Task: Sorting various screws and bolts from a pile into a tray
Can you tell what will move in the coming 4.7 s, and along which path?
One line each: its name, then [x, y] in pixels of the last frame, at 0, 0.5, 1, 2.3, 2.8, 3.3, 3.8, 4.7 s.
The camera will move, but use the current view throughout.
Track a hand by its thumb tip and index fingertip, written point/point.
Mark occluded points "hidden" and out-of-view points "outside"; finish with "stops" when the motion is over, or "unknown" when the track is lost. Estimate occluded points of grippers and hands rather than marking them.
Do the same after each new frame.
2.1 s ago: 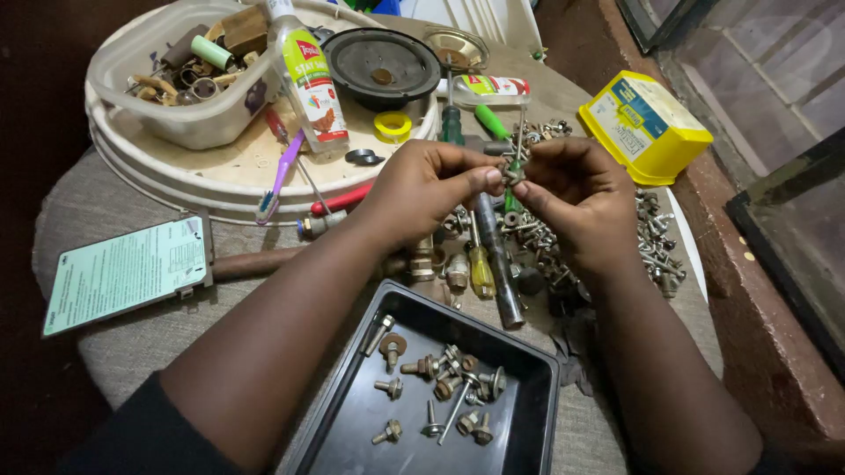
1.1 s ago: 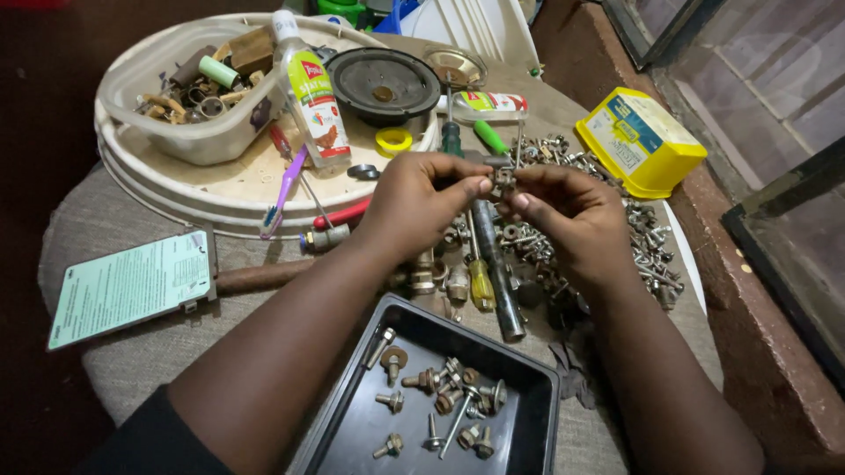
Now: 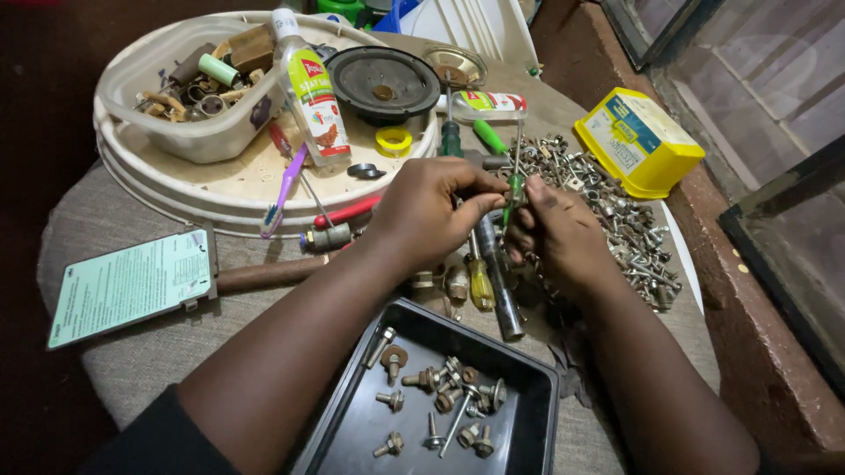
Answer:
short steel bolt: [506, 197] [497, 180] [501, 194] [499, 186] [500, 190] [500, 191] [497, 193] [502, 199]
left hand: [501, 196]/[510, 186] [484, 180]/[491, 170] [493, 191]/[502, 181] [490, 183]/[498, 173] [491, 188]/[499, 183] [488, 184]/[495, 184] [488, 190]/[492, 185] [504, 207]/[509, 188]
right hand: [529, 183]/[519, 227] [510, 202]/[512, 178] [530, 185]/[505, 211] [520, 197]/[516, 183] [525, 188]/[503, 200] [520, 188]/[496, 217] [510, 196]/[498, 206] [513, 198]/[504, 204]

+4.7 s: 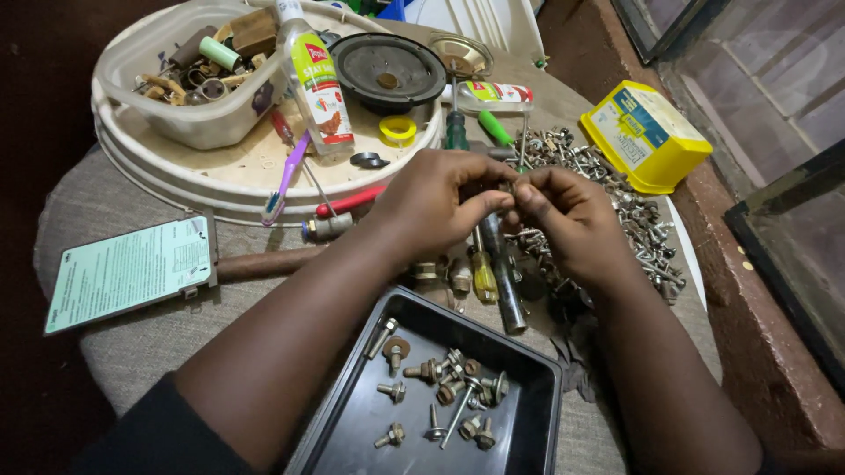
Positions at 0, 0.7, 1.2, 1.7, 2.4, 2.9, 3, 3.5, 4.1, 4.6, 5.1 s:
short steel bolt: [508, 190] [509, 179] [523, 206] [522, 183] [506, 186] [507, 193] [510, 198] [512, 188] [502, 194] [494, 198] [467, 197]
rusty flat washer: [510, 189] [517, 179] [530, 207] [530, 183] [513, 186] [512, 194] [514, 200] [517, 190] [497, 231] [481, 264] [481, 264]
small steel nut: hidden hidden hidden hidden hidden hidden hidden hidden [534, 178] [499, 198] hidden
left hand: [511, 197]/[517, 179] [505, 178]/[515, 165] [519, 203]/[531, 182] [517, 183]/[528, 166] [503, 186]/[509, 173] [503, 192]/[510, 180] [505, 198]/[511, 185] [506, 189]/[515, 178] [495, 240]/[490, 233] [486, 202]/[493, 185] [466, 193]/[473, 181]
right hand: [519, 189]/[510, 195] [522, 190]/[520, 176] [541, 192]/[524, 214] [537, 186]/[527, 173] [518, 194]/[523, 173] [517, 197]/[512, 178] [509, 204]/[513, 179] [540, 181]/[509, 196] [543, 186]/[535, 182] [504, 205]/[499, 190] [486, 226]/[476, 199]

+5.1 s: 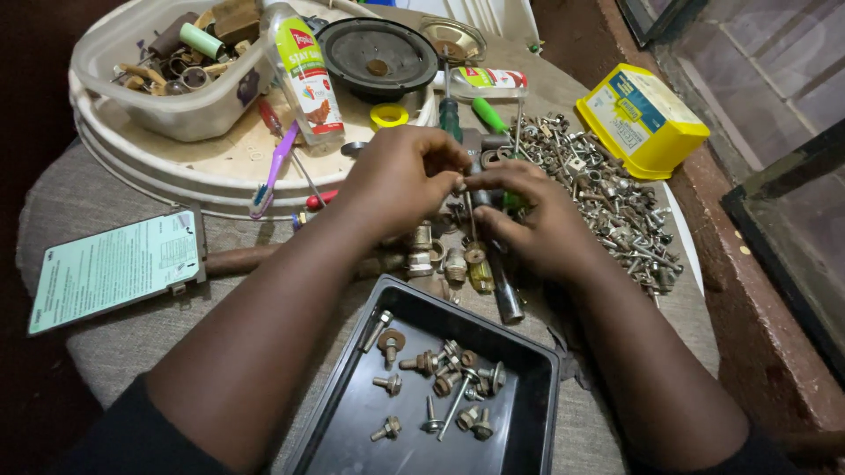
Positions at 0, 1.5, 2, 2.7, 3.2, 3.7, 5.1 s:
translucent green-handled screwdriver: [512, 198] [512, 198] [509, 172] [480, 159] stops
left hand: [459, 181]/[466, 168] [471, 215]/[471, 208] [473, 212]/[473, 209] [476, 209]/[476, 207] [477, 207]/[474, 208] [489, 203]/[488, 198] [486, 210]/[491, 199]
right hand: [481, 215]/[469, 187] [578, 190]/[577, 166] [527, 194]/[517, 144] [532, 178]/[515, 151] [587, 182]/[586, 161] [575, 185]/[570, 168] [570, 194]/[563, 149]

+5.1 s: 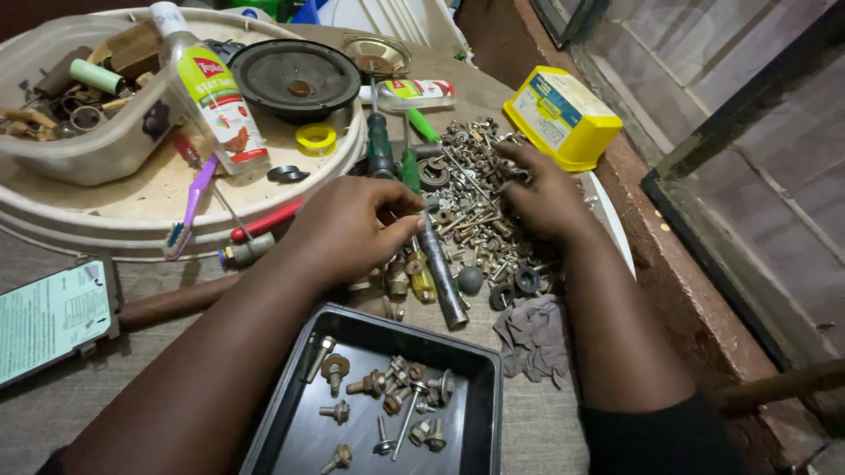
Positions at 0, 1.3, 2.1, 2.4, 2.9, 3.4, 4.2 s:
left hand: [417, 222]/[422, 210] [425, 215]/[427, 178] [418, 235]/[432, 211] [416, 230]/[435, 206] [420, 230]/[435, 204] [414, 233]/[429, 208] [415, 235]/[421, 217]
right hand: [503, 194]/[491, 152] [426, 207]/[416, 187] [539, 193]/[536, 186] [528, 208]/[512, 199] [584, 137]/[590, 124] [551, 144]/[551, 134] [467, 154]/[453, 134]

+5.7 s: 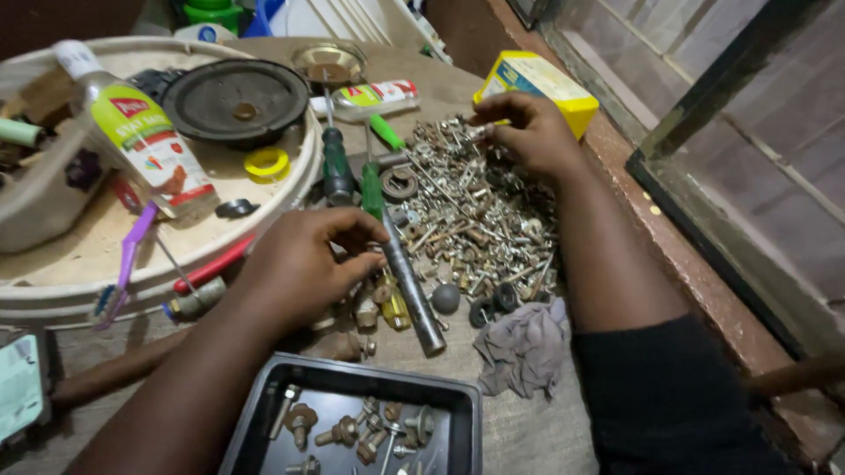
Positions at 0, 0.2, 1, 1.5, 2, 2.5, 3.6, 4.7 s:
short steel bolt: hidden hidden hidden hidden hidden [378, 224] [393, 258] [394, 262]
left hand: [379, 261]/[384, 239] [378, 262]/[384, 241] [381, 257]/[390, 230] [384, 250]/[389, 233] [369, 233]/[369, 219] [373, 238]/[375, 212] [389, 245]/[388, 218] [382, 247]/[385, 230]
right hand: [482, 140]/[472, 112] [491, 140]/[473, 126] [583, 148]/[586, 131] [558, 149]/[541, 137] [387, 233]/[379, 208] [408, 244]/[393, 213] [503, 273]/[503, 206] [472, 242]/[473, 210]

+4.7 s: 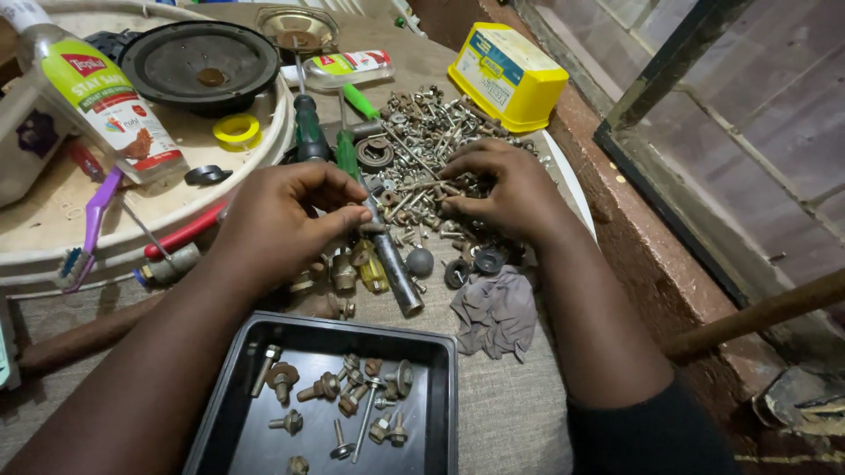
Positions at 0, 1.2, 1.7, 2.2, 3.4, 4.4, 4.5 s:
left hand: [360, 212]/[363, 195] [353, 219]/[354, 199] [359, 223]/[362, 208] [354, 210]/[370, 200] [365, 205]/[367, 185] [366, 226]/[373, 211] [367, 226]/[374, 210]
right hand: [448, 210]/[449, 178] [434, 198]/[432, 177] [429, 198]/[410, 170] [429, 194]/[421, 183] [507, 130]/[510, 122] [487, 199]/[482, 169] [486, 205]/[479, 165]

